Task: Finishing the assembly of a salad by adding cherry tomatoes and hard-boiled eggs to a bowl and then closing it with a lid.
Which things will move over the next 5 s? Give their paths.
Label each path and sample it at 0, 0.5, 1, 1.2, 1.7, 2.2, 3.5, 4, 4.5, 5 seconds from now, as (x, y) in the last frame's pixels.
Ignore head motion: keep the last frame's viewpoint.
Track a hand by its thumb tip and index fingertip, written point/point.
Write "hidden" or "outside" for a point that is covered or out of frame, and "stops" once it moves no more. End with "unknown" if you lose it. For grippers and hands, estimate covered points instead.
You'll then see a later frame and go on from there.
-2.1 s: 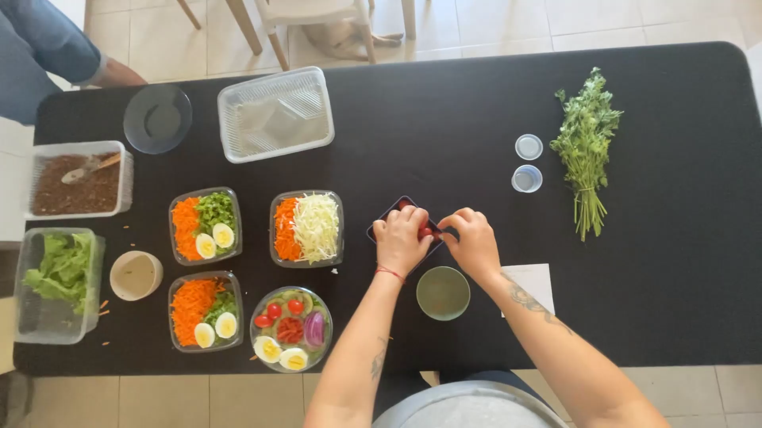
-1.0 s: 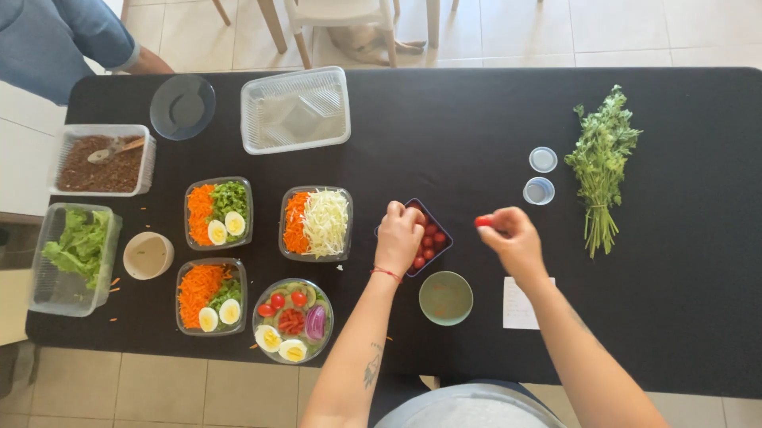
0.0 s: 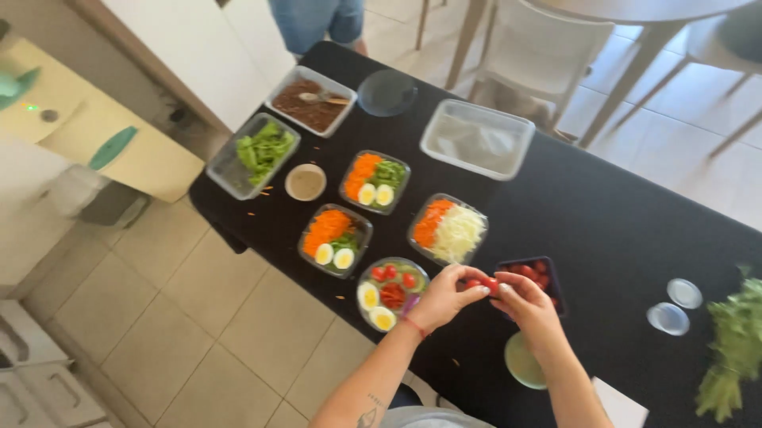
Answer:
round clear salad bowl: (392, 294) (392, 294) (392, 294) (392, 294) (392, 294) (392, 294) (392, 294) (392, 294) (391, 296) (420, 309)
red cherry tomato: (494, 288) (416, 260) (396, 269) (401, 280) hidden hidden (510, 324) hidden hidden hidden
red cherry tomato: (474, 285) (330, 262) (352, 273) (355, 275) hidden hidden (411, 275) stops
left hand: (485, 289)/(487, 281) (327, 265)/(334, 257) (350, 275)/(349, 267) (353, 276)/(352, 266) (386, 277)/(398, 271) (383, 263)/(385, 247) (466, 315)/(463, 293) (455, 293)/(458, 280) (351, 298)/(356, 289) (375, 319)/(382, 314)
right hand: (501, 287)/(496, 276) (407, 266)/(418, 253) (390, 274)/(395, 264) (399, 281)/(405, 273) (398, 278)/(409, 274) (380, 269)/(384, 251) (498, 331)/(516, 318) (499, 313)/(496, 299) (427, 299)/(429, 291) (461, 303)/(454, 295)

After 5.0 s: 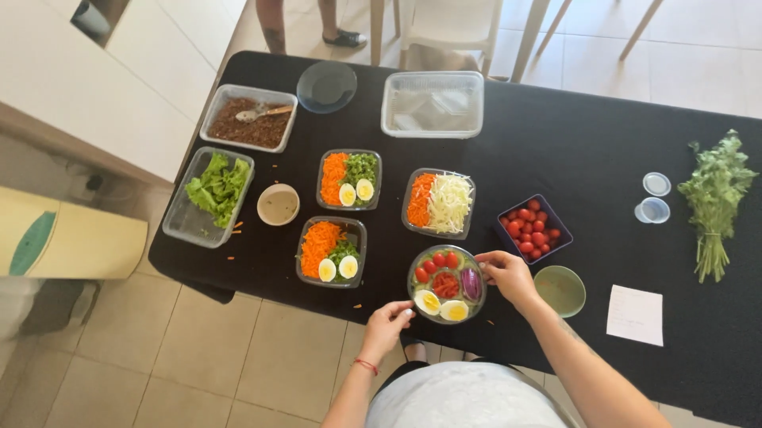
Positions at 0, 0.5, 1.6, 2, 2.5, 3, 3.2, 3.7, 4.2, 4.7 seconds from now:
round clear salad bowl: (446, 285) (452, 283) (453, 285) (453, 285) (429, 281) stops
purple tub of cherry tomatoes: (532, 229) (532, 229) (589, 251) (603, 242) stops
left hand: (408, 312)/(412, 304) (408, 295)/(410, 281) (411, 380)/(402, 379) (401, 318)/(399, 307) (395, 293)/(385, 277) (400, 300)/(397, 291) (397, 301)/(395, 293) (414, 292)/(413, 284) (528, 218)/(524, 213) (489, 206)/(480, 201)
right hand: (484, 265)/(474, 260) (519, 260)/(516, 253) (598, 209)/(591, 183) (505, 272)/(498, 262) (472, 295)/(471, 271) (440, 303)/(443, 301) (445, 306)/(447, 302) (506, 310)/(517, 316) (610, 260)/(609, 257) (562, 174)/(560, 161)

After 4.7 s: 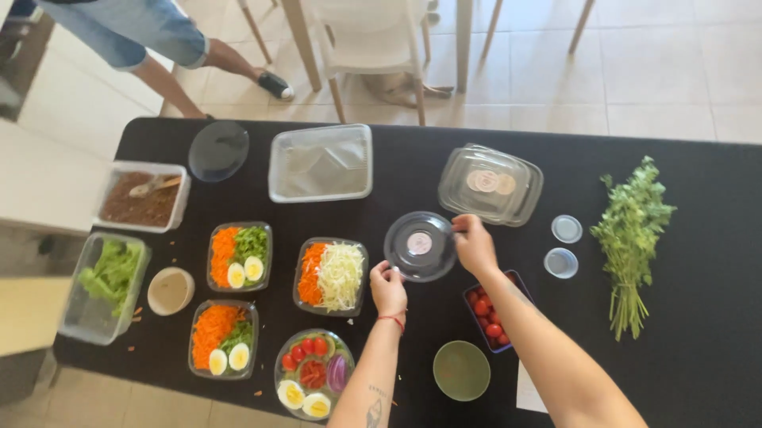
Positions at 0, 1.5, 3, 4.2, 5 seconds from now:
round clear lid with sticker: (420, 245) (252, 421) (302, 386) (296, 391) (297, 390)
left hand: (393, 270)/(387, 264) outside (285, 423)/(260, 392) outside/(263, 400) (302, 424)/(284, 386)
right hand: (459, 236)/(456, 221) outside (337, 394)/(343, 381) outside/(301, 372) (325, 392)/(326, 366)

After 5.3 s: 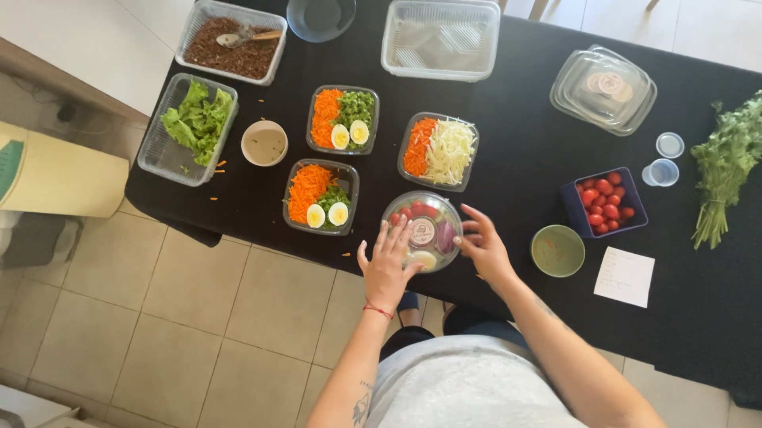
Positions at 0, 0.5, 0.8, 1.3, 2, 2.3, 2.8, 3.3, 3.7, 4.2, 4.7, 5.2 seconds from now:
left hand: (422, 265)/(412, 225) (420, 273)/(378, 238) (406, 273)/(380, 243) (407, 276)/(381, 250) (406, 273)/(379, 251) (396, 260)/(383, 249) (394, 261)/(380, 234) (386, 249)/(379, 238) (385, 250)/(377, 235) (385, 250)/(381, 233) (382, 247)/(382, 235) (386, 214)/(385, 214)
right hand: (456, 239)/(465, 206) (450, 259)/(462, 248) (456, 246)/(462, 245) (457, 249)/(462, 251) (455, 255)/(461, 251) (456, 254)/(462, 249) (457, 251)/(463, 218) (458, 229)/(461, 219) (459, 228)/(452, 208) (435, 196)/(434, 195) (426, 193)/(429, 196) (423, 190)/(428, 192)

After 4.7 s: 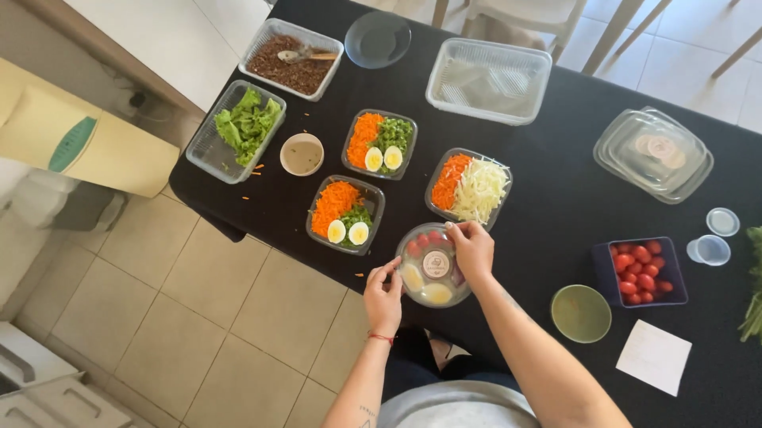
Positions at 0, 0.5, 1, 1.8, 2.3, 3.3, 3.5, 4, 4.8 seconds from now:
left hand: (395, 272)/(397, 259) (405, 239)/(404, 239) (404, 231)/(405, 227) (393, 261)/(401, 240) (395, 266)/(402, 247) (419, 298)/(402, 247) (422, 298)/(402, 248) (430, 299)/(400, 247) (439, 301)/(401, 248)
right hand: (447, 226)/(450, 229) (445, 222)/(450, 225) (437, 218)/(447, 222) (472, 255)/(475, 254) (476, 270)/(478, 266) (471, 290)/(479, 279) (468, 294)/(480, 281) (461, 298)/(478, 284) (461, 300)/(473, 290)

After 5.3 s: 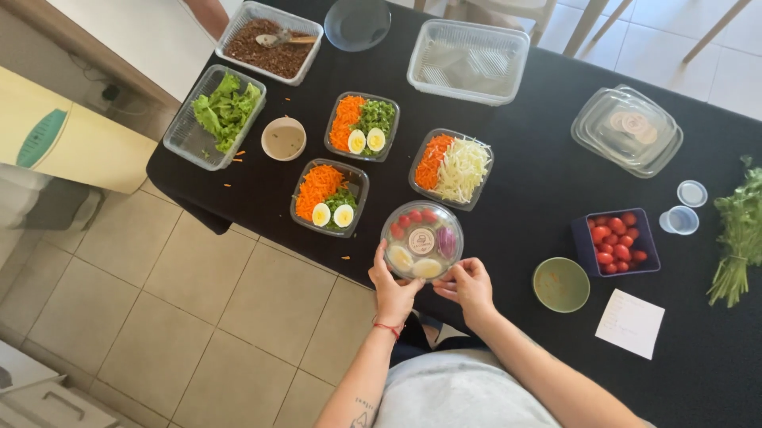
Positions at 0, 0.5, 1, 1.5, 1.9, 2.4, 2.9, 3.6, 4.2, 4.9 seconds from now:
left hand: (422, 280)/(381, 239) (421, 280)/(381, 234) (421, 272)/(381, 224) (421, 270)/(381, 219) (419, 270)/(381, 217) (396, 262)/(382, 232) (378, 225)/(380, 216) (397, 207)/(395, 207) (403, 200)/(406, 198) (394, 209)/(397, 208)
right hand: (448, 276)/(454, 267) (455, 222)/(454, 210) (431, 202)/(430, 203) (430, 202)/(430, 206) (425, 202)/(428, 205) (423, 201)/(427, 205) (425, 200)/(428, 204) (418, 194)/(420, 194) (419, 198)/(420, 198) (436, 212)/(434, 209)

